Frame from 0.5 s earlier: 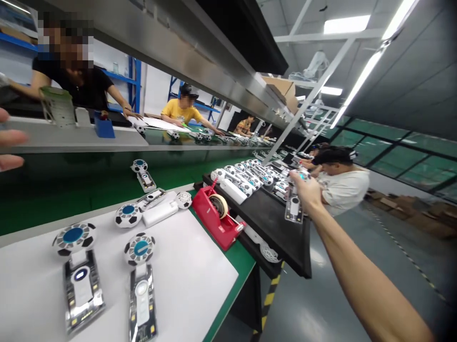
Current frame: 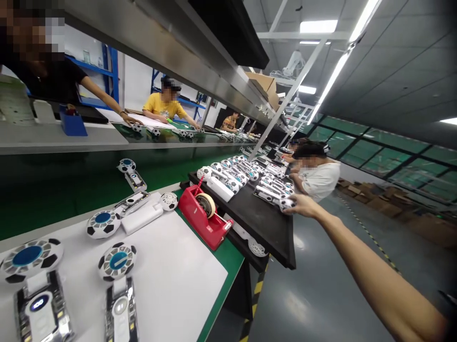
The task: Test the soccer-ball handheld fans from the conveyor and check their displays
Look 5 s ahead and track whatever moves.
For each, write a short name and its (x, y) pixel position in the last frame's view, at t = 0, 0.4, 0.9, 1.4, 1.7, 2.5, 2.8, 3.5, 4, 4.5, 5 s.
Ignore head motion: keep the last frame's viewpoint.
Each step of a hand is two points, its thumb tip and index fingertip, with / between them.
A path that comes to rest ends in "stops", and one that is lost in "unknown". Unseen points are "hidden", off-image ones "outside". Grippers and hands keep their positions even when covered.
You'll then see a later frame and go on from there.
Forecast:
soccer-ball handheld fan: (116, 215) (116, 215) (114, 212) (33, 105) (26, 92) (45, 105) (28, 97) outside hidden (32, 105) (84, 132)
right hand: (282, 194)/(286, 195) (203, 180)/(196, 174) (126, 201)/(126, 195) (50, 116)/(38, 123) (83, 124)/(32, 107) (69, 154)/(62, 122) (62, 152)/(62, 123) (55, 150)/(58, 119) (46, 147)/(54, 114) unknown

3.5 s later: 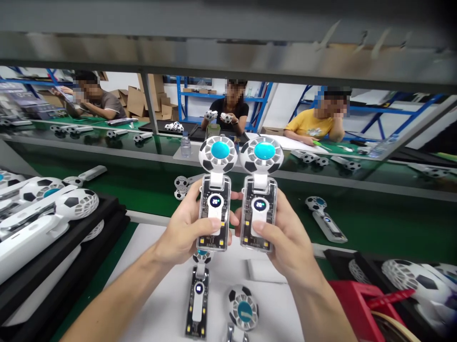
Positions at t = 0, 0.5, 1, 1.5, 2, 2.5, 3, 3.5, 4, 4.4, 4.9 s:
soccer-ball handheld fan: (216, 193) (209, 198) (186, 189) (180, 186) (176, 193) (178, 200) (178, 202) (172, 196) stops
soccer-ball handheld fan: (259, 193) (251, 198) (267, 202) (275, 205) (254, 208) (260, 216) stops
soccer-ball handheld fan: (181, 194) (181, 194) (181, 194) (181, 194) (181, 194) (201, 192) (137, 201) hidden (207, 230) (165, 196) (188, 188)
soccer-ball handheld fan: (185, 182) (185, 182) (185, 182) (185, 182) (185, 182) (196, 182) (138, 185) hidden (180, 191) hidden hidden

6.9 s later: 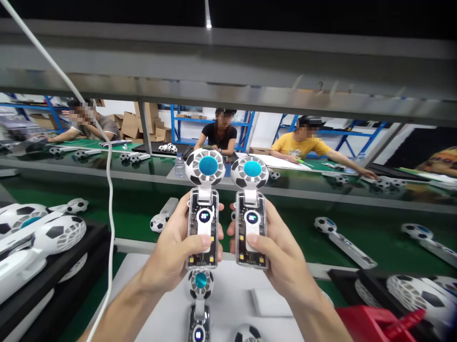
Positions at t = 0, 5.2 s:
soccer-ball handheld fan: (204, 207) outside
soccer-ball handheld fan: (251, 211) outside
left hand: (217, 233)/(213, 202) outside
right hand: (245, 229)/(246, 194) outside

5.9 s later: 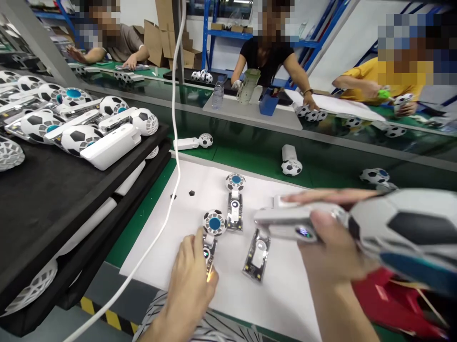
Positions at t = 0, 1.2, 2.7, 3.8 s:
soccer-ball handheld fan: (211, 244) (307, 133) stops
soccer-ball handheld fan: (357, 228) (284, 159) stops
soccer-ball handheld fan: (193, 143) (206, 149) (254, 126) (259, 134)
soccer-ball handheld fan: (290, 161) (321, 157) (357, 112) (321, 122)
left hand: (203, 267)/(202, 232) (217, 153)/(214, 143) (268, 106)/(297, 86) (292, 124)/(281, 103)
right hand: (305, 206)/(319, 198) (323, 143)/(328, 144) (374, 117)/(334, 109) (320, 130)/(327, 106)

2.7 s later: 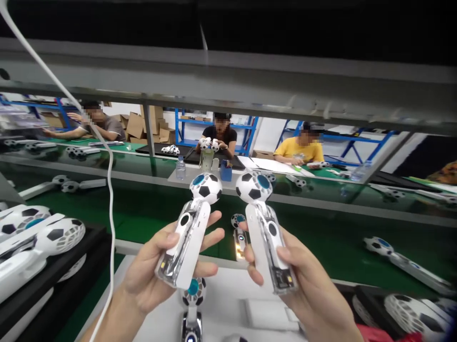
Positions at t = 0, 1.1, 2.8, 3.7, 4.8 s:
soccer-ball handheld fan: (189, 231) (197, 232) (151, 242) (188, 222) (221, 232)
soccer-ball handheld fan: (264, 231) (243, 231) hidden (292, 234) (292, 234)
soccer-ball handheld fan: (275, 315) (275, 315) (275, 315) (284, 313) hidden
left hand: (182, 232)/(205, 212) (207, 254)/(205, 214) (158, 220)/(147, 229) (197, 214)/(193, 213) (159, 193)/(156, 187)
right hand: (277, 242)/(249, 223) (243, 246)/(249, 209) unknown

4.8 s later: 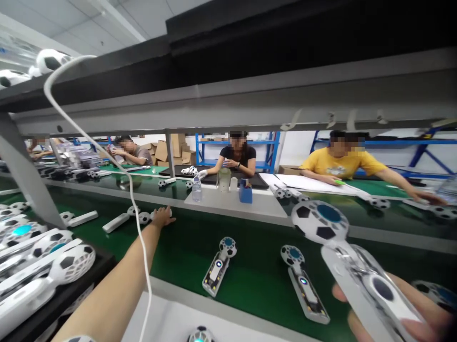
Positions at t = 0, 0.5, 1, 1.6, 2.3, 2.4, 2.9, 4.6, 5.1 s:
soccer-ball handheld fan: (154, 217) (187, 210) (205, 247) (174, 310) (174, 273) (174, 272) (170, 274) (66, 264) (119, 257)
left hand: (174, 215)/(171, 209) (191, 204)/(188, 199) (210, 242)/(209, 245) (178, 311)/(207, 284) (194, 312)/(202, 247) (193, 316)/(202, 248) (192, 303)/(197, 248) (87, 242)/(73, 251) unknown

